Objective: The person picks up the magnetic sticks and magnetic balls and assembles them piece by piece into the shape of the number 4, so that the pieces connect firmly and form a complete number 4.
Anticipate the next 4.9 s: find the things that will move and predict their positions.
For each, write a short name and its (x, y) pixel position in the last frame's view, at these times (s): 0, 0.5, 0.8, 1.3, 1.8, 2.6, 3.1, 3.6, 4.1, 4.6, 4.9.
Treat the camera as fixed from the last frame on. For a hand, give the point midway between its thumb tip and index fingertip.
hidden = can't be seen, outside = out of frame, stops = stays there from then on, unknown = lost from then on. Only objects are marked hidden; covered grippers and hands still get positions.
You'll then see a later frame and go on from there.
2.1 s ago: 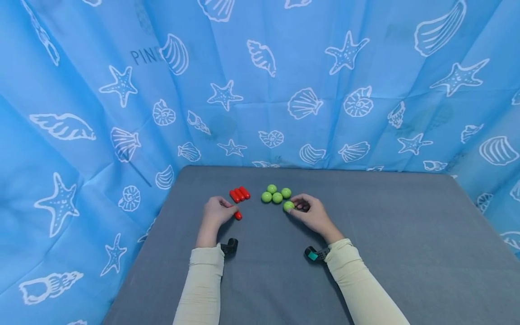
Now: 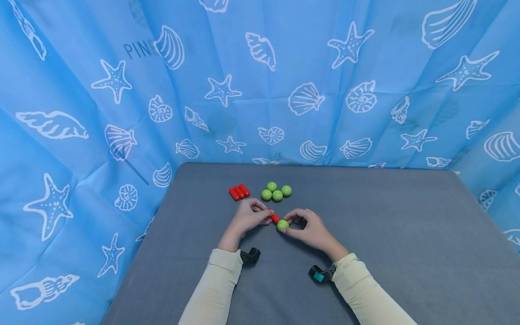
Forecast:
green magnetic ball: (283, 226) (282, 228) (282, 228) (281, 230) (279, 232) (278, 232) (279, 232) (278, 232) (278, 232) (282, 236) (282, 236)
green magnetic ball: (286, 190) (286, 190) (286, 190) (286, 190) (286, 190) (286, 190) (287, 190) (288, 190) (292, 197) (288, 205) (287, 207)
left hand: (275, 211) (278, 212) (281, 213) (282, 215) (283, 216) (283, 216) (283, 216) (283, 216) (283, 216) (285, 218) (287, 219)
right hand: (287, 225) (287, 227) (286, 228) (286, 229) (289, 226) (298, 192) (293, 190) (293, 190) (298, 196) (294, 204) (293, 205)

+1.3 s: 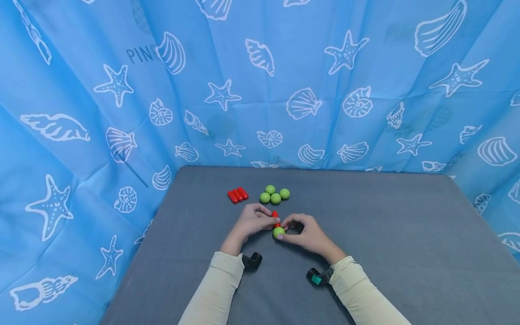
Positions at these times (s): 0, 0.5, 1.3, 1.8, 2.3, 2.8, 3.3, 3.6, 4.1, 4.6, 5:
green magnetic ball: (284, 194) (284, 194) (284, 194) (285, 193) (286, 193) (290, 200) (286, 208) (285, 210) (285, 211) (284, 212) (280, 214)
right hand: (284, 232) (287, 229) (296, 195) (291, 193) (291, 193) (296, 199) (292, 207) stops

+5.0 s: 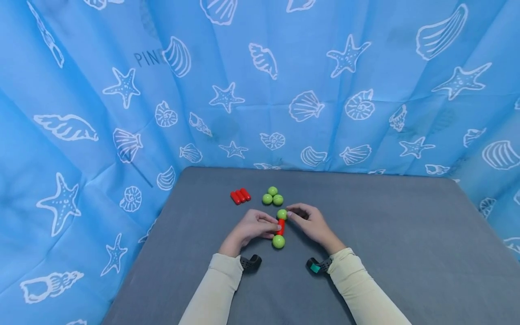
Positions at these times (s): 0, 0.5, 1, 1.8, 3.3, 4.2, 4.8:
red magnetic stick: (281, 227) (271, 228) (271, 228) (268, 231) stops
green magnetic ball: (279, 242) (270, 242) (270, 243) (266, 245) stops
green magnetic ball: (282, 215) (273, 215) (273, 215) (269, 217) stops
red magnetic stick: (246, 194) (246, 194) (246, 194) (246, 194) (245, 194) (246, 191) (254, 183)
left hand: (285, 226) (276, 226) (275, 226) (271, 229) stops
right hand: (292, 211) (292, 213) (291, 213) (292, 211) (252, 191) (252, 191) (261, 184)

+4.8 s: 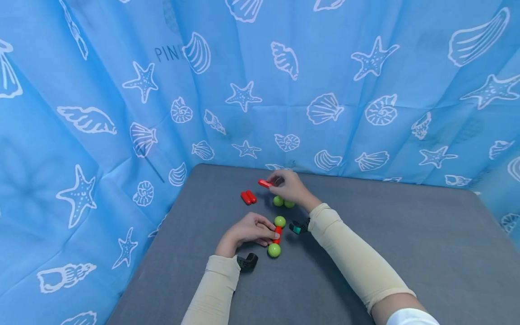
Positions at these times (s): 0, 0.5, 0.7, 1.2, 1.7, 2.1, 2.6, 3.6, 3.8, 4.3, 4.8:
red magnetic stick: (266, 184) (280, 196) (285, 209) (297, 244) (292, 252) stops
right hand: (273, 186) (288, 198) (294, 212) (307, 245) (301, 252) (299, 254) (298, 255) (301, 251) (304, 245) (305, 218) (295, 200)

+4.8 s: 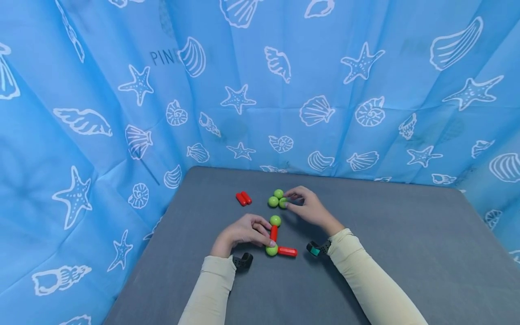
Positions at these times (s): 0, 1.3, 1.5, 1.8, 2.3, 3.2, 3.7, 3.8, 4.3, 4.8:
green magnetic ball: (284, 203) (290, 207) (294, 212) (301, 224) (308, 248) (303, 256) stops
right hand: (290, 200) (294, 206) (299, 212) (306, 224) (312, 247) (309, 251) (309, 236) (307, 231) (285, 209) (268, 195)

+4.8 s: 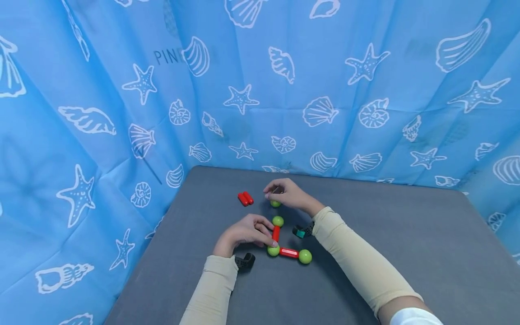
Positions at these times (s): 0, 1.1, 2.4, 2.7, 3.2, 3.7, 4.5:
red magnetic stick: (249, 198) (247, 198) (272, 185) (285, 198) (306, 224) (308, 241) (308, 241)
right hand: (270, 195) (251, 195) (276, 181) (290, 195) (310, 220) (314, 236) (316, 237)

